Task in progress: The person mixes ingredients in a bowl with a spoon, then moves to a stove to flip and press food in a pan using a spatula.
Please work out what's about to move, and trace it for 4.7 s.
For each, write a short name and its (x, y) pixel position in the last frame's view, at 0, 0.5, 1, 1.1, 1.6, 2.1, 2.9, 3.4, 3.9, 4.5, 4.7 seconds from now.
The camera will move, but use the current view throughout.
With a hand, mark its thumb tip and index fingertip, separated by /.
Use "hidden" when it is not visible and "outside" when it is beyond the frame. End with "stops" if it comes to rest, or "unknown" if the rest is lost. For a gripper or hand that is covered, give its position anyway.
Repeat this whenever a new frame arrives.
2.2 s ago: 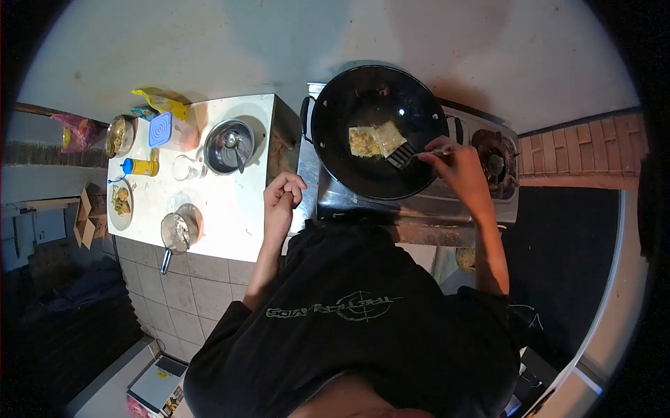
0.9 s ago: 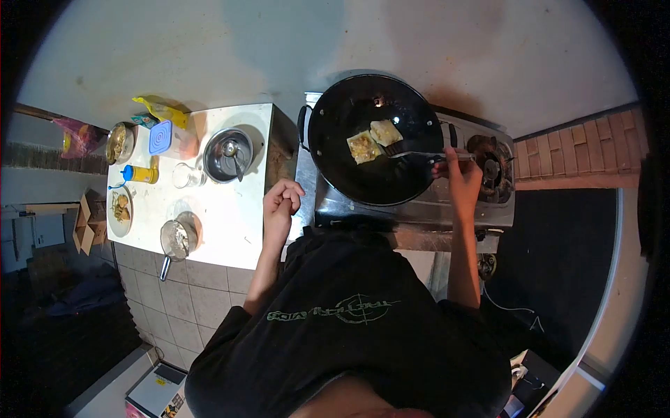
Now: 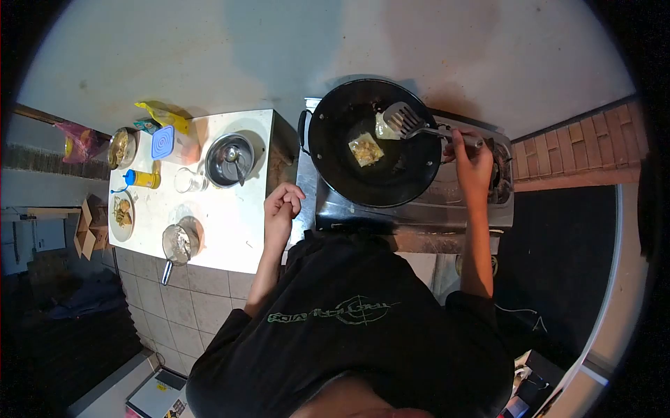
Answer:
black slotted spatula: (424, 129) (423, 118) (426, 126) (428, 137) (412, 171) (400, 166) (389, 166) (387, 164) (392, 154) (399, 149) (396, 161)
square fried pastry with browned filling: (365, 149) (365, 149) (365, 149) (365, 149) (365, 149) (362, 150) (352, 149) (353, 143) (357, 145) (353, 150) (353, 150)
pale square fried pastry: (386, 126) (393, 150) (393, 150) (393, 150) (393, 150) (393, 150) (393, 150) (393, 150) (393, 150) (393, 150) (393, 156)
right hand: (458, 132)/(453, 135) (438, 141)/(436, 130) (442, 152)/(440, 139) (443, 158)/(442, 147) (432, 156)/(435, 159) (425, 161)/(422, 163) (418, 160)/(413, 163) (419, 161)/(413, 163) (407, 166)/(405, 168) (413, 169)/(413, 167) (402, 179)/(406, 178)

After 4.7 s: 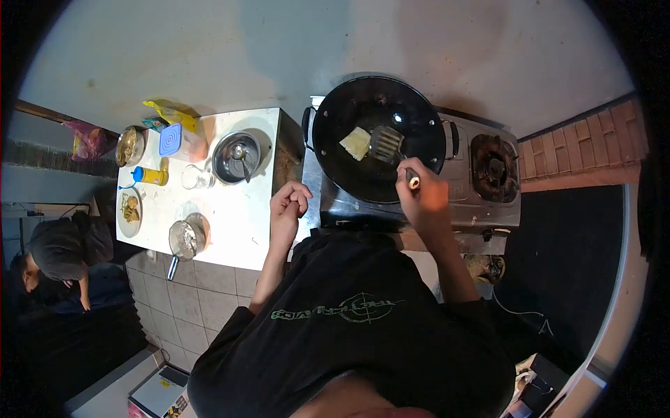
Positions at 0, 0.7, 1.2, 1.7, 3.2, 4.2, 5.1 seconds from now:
black slotted spatula: (397, 155) (399, 155) (410, 168) (393, 162) (395, 144) (436, 120) (441, 133)
square fried pastry with browned filling: (356, 143) (356, 138) (366, 153) (359, 140) (367, 141) (379, 140) (379, 140)
left hand: (299, 204)/(308, 196) (297, 206)/(308, 196) (298, 205)/(309, 195) (304, 205)/(313, 197) (311, 209)/(322, 200) (327, 213)/(326, 201) (337, 213)/(332, 197)
right hand: (404, 173)/(408, 172) (428, 150)/(420, 153) (441, 165)/(433, 168) (432, 155)/(423, 160) (432, 148)/(422, 150) (454, 143)/(450, 142) (454, 151)/(453, 147)

